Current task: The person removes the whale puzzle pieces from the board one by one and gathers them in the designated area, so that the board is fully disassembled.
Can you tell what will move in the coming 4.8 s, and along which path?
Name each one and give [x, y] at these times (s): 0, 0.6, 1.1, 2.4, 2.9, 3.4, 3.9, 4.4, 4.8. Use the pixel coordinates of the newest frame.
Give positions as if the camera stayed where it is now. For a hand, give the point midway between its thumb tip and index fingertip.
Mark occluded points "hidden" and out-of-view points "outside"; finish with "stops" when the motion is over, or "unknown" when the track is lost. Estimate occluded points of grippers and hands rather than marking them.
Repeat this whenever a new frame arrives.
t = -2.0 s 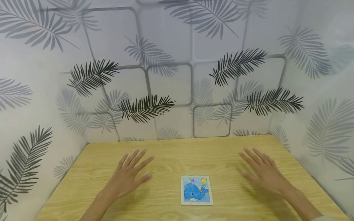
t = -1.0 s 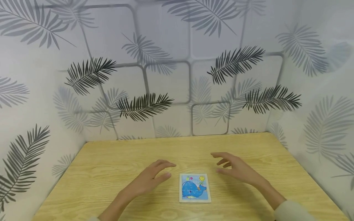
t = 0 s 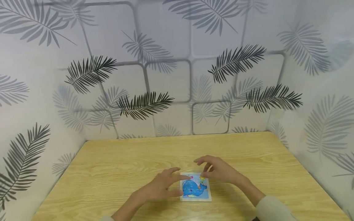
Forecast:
left hand: [187, 178] [188, 184] stops
right hand: [197, 164] [191, 170] [187, 172] stops

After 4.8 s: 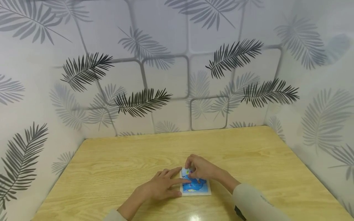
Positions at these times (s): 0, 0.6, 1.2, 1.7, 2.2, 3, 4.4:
light blue corner puzzle piece with green spot: [186, 172] [186, 170] [195, 167] [203, 166] [211, 166] [216, 169] [217, 169]
right hand: [187, 168] [188, 166] [197, 161] [204, 162] [211, 162] [216, 164] [216, 163]

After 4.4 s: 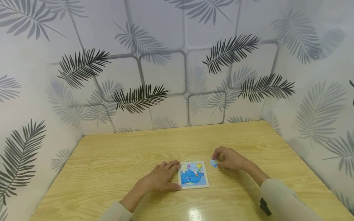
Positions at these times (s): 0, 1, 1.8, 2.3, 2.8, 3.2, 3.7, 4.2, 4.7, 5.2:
light blue puzzle piece with purple spot: [191, 166] [191, 166] [191, 167] [191, 166] [192, 166] [194, 164] [199, 163] [207, 161] [215, 159] [220, 160]
right hand: [213, 158] [201, 157] [190, 163] [190, 164] [190, 163] [193, 160] [199, 160] [206, 158] [214, 155] [219, 156]

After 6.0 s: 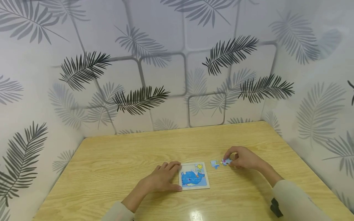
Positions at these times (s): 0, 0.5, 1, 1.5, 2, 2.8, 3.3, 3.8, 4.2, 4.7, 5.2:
puzzle piece with yellow sun: [200, 167] [200, 167] [200, 167] [200, 167] [200, 167] [200, 167] [201, 168] [202, 167] [210, 163] [218, 162] [227, 161]
right hand: [224, 158] [225, 158] [221, 156] [210, 157] [200, 162] [199, 166] [199, 166] [201, 164] [207, 160] [217, 158] [225, 157]

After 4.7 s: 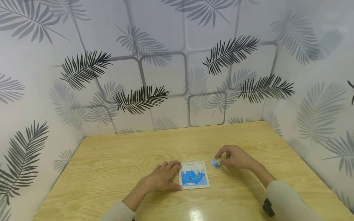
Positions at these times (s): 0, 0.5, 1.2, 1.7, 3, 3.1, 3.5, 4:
puzzle piece with yellow sun: [218, 161] [227, 161] [237, 161] stops
right hand: [217, 157] [225, 156] [234, 157] [235, 156] [192, 163] [191, 164] [188, 165] [185, 168]

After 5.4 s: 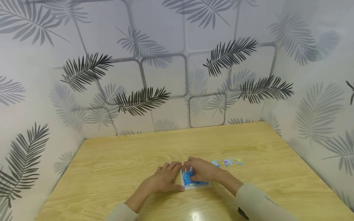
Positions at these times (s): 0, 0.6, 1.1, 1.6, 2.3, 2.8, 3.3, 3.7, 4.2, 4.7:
blue whale head puzzle piece: [188, 175] [188, 174] [197, 170] [206, 168] [217, 169] [220, 173] [220, 173] [220, 174] [219, 174] hidden
right hand: [186, 170] [188, 169] [196, 165] [205, 164] [215, 165] [218, 168] [217, 169] [217, 169] [215, 165] [201, 167]

